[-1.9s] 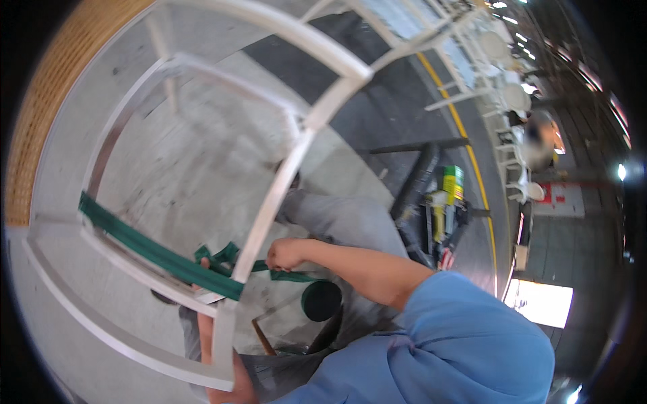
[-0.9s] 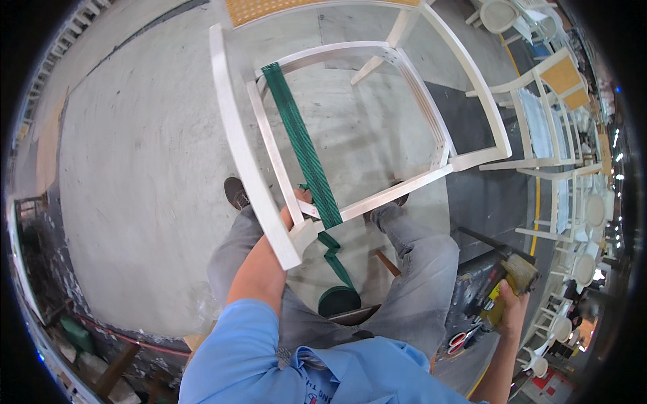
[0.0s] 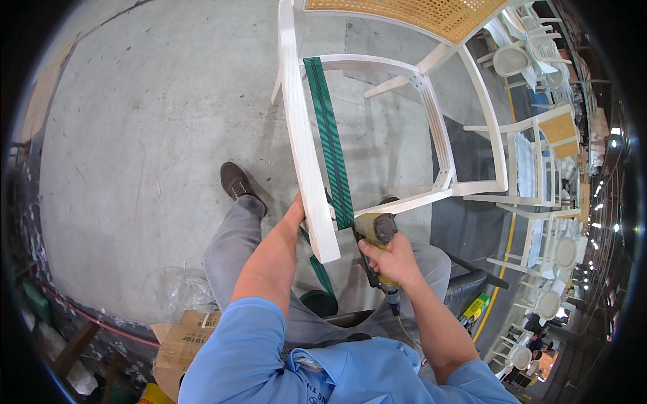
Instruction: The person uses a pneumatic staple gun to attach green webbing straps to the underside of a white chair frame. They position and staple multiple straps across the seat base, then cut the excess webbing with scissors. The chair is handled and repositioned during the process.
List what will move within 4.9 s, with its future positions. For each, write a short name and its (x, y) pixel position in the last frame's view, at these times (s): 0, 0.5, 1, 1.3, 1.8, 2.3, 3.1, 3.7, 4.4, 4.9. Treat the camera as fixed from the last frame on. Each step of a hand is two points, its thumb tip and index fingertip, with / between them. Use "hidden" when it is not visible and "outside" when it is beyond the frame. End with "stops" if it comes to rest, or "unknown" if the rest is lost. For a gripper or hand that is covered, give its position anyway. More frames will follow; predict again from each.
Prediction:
yellow pneumatic staple gun: (376, 245) (373, 245) (462, 270) (494, 319) (462, 315) (472, 329) hidden hidden (450, 312) (484, 287)
green webbing strap: (330, 141) (329, 141) (323, 138) (320, 150) (320, 141) (339, 162) (338, 136) (323, 138) stops
left hand: (327, 185)/(329, 188) (326, 184)/(328, 188) (322, 183)/(323, 185) (326, 187)/(327, 186) (344, 226)/(320, 206) (364, 254)/(367, 254) (360, 211)/(361, 205) (336, 191)/(328, 188) (333, 182)/(324, 184) (338, 185)/(330, 189)
right hand: (360, 246)/(366, 242) (355, 247)/(362, 240) (447, 270)/(447, 259) (489, 309)/(487, 307) (460, 305)/(456, 305) (405, 278)/(410, 255) (409, 214)/(393, 191) (385, 155)/(386, 145) (441, 311)/(444, 310) (482, 280)/(479, 278)

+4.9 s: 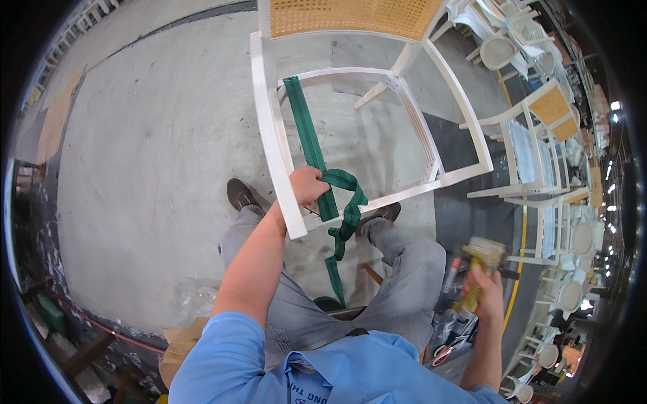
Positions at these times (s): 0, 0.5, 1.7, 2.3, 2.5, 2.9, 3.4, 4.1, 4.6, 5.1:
yellow pneumatic staple gun: (475, 271) (354, 227) (371, 238) (479, 325) (465, 314) (458, 312) stops
red-handled scissors: (446, 352) (446, 352) (446, 352) (446, 352) (446, 352) (446, 352) (441, 355) (459, 284) (375, 219) (382, 221)
green webbing strap: (309, 146) (314, 145) (314, 146) (323, 161) (310, 155) (302, 144) (307, 153) (306, 145) (301, 146) (299, 144)
left hand: (324, 187)/(317, 191) (327, 187)/(324, 187) (328, 187)/(323, 190) (320, 196)/(326, 186) (278, 198)/(286, 199) (332, 210)/(312, 212) (331, 224)/(330, 225) (332, 215)/(337, 218) (328, 216)/(333, 218) (319, 211)/(326, 207)
right hand: (475, 266)/(474, 266) (347, 227)/(350, 228) (363, 244)/(367, 242) (482, 313)/(475, 310) (469, 300)/(458, 300) (445, 343)/(452, 343) (431, 348)/(443, 345) (422, 280)/(432, 258) (359, 223)/(356, 211) (367, 230)/(358, 217)

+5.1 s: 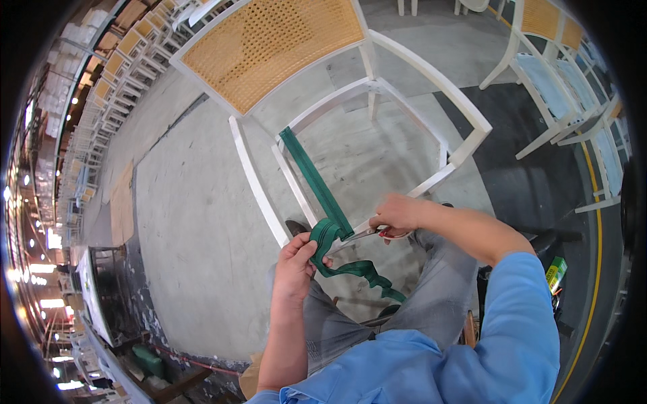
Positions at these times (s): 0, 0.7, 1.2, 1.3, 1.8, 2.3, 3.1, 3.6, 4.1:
white armchair frame with cane back: (329, 121) (329, 121) (329, 121) (329, 121) (329, 121) (310, 146) (321, 141) (332, 143) (319, 152)
red-handled scissors: (376, 232) (524, 356) (513, 349) stops
long green webbing from roll: (349, 267) (393, 278) (400, 288) (398, 285) (428, 277) (452, 244) (428, 230) (437, 224) (413, 263)
left hand: (313, 241)/(320, 236) (385, 263)/(386, 259) (394, 294)/(394, 286) (376, 295)/(375, 286) (289, 209)/(287, 212) (246, 269)/(247, 268) (238, 250)/(232, 242) (242, 259)/(233, 251) (328, 254)/(335, 252)
right hand: (386, 239)/(375, 230) (514, 351)/(524, 353) (400, 279)/(393, 280) (401, 278)/(394, 277) (439, 268)/(433, 264) (460, 227)/(454, 219) (428, 222)/(433, 220) (436, 223)/(441, 222) (412, 260)/(413, 252)

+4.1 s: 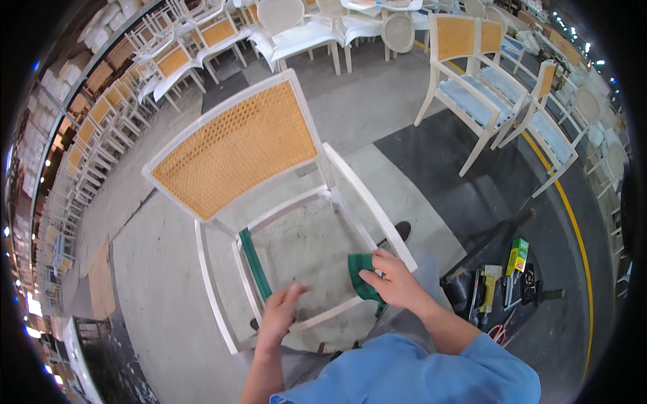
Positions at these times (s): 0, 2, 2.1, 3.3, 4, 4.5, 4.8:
yellow pneumatic staple gun: (488, 287) (488, 287) (488, 287) (488, 287) (488, 287) (493, 281) (496, 263)
long green webbing from roll: (364, 280) (344, 270) (345, 265) (346, 252) (302, 203) (338, 240) (339, 240)
left hand: (298, 289)/(304, 289) (327, 249)/(323, 246) (323, 236)/(320, 236) (312, 193)/(309, 193) (296, 204)/(295, 190) (308, 197)/(309, 181) (308, 200)/(309, 184)
right hand: (362, 277)/(363, 272) (342, 261)/(339, 248) (339, 265)/(338, 249) (319, 204)/(317, 190) (304, 211)/(301, 193) (482, 286)/(494, 279) (489, 268)/(497, 249)

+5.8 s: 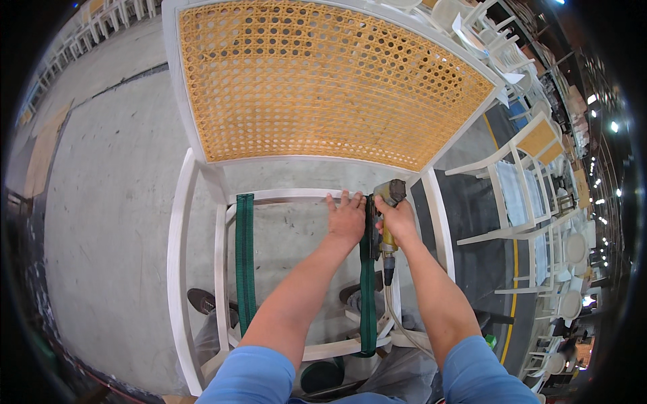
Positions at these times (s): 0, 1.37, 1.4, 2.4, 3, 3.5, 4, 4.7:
yellow pneumatic staple gun: (386, 215) (385, 217) (384, 216) (388, 216) (520, 340) (462, 372) (455, 376) (455, 376)
long green webbing from roll: (368, 275) (366, 278) (365, 277) (368, 274) (363, 274) (352, 281) (352, 271) (359, 247)
left hand: (357, 215)/(362, 196) (362, 225)/(362, 227) (362, 224)/(361, 226) (371, 246)/(371, 252) (368, 322)/(376, 328) (346, 330)/(355, 334) (349, 316)/(357, 316) (366, 325)/(360, 322)
right hand: (375, 195)/(380, 203) (372, 199)/(375, 207) (371, 198)/(374, 206) (374, 201)/(380, 206) (523, 325)/(515, 315) (468, 356)/(461, 356) (474, 364)/(476, 361) (359, 303)/(354, 307)

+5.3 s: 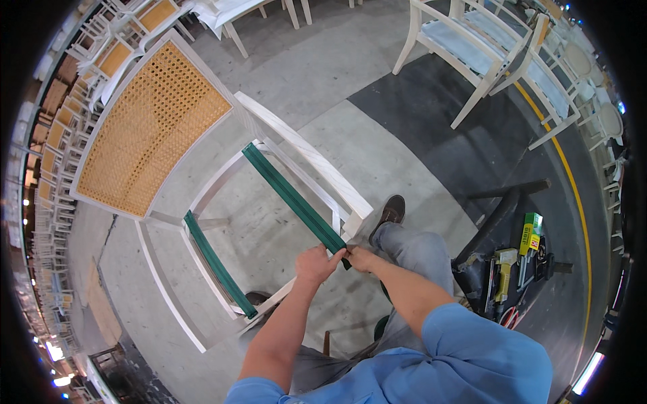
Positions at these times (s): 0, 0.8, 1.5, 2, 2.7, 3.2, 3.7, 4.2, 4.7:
yellow pneumatic staple gun: (503, 272) (503, 272) (503, 272) (503, 272) (503, 272) (503, 272) (506, 275) (514, 265) (365, 257)
long green webbing from roll: (296, 202) (293, 201) (284, 216) (289, 222) (284, 220) (298, 204) (299, 195) (296, 192) (298, 187)
left hand: (346, 250)/(323, 252) (345, 250)/(319, 254) (341, 263)/(322, 264) (331, 256)/(333, 252) (337, 248)/(342, 256) (335, 250)/(336, 248) (337, 237)/(337, 248) (333, 239)/(337, 249) (338, 231)/(340, 246)
right hand: (338, 250)/(340, 250) (352, 240)/(346, 241) (344, 240)/(340, 240) (341, 236)/(338, 236) (323, 226)/(319, 225) (332, 250)/(329, 253) (503, 266)/(511, 263) (504, 272)/(512, 251) (349, 256)/(360, 254)

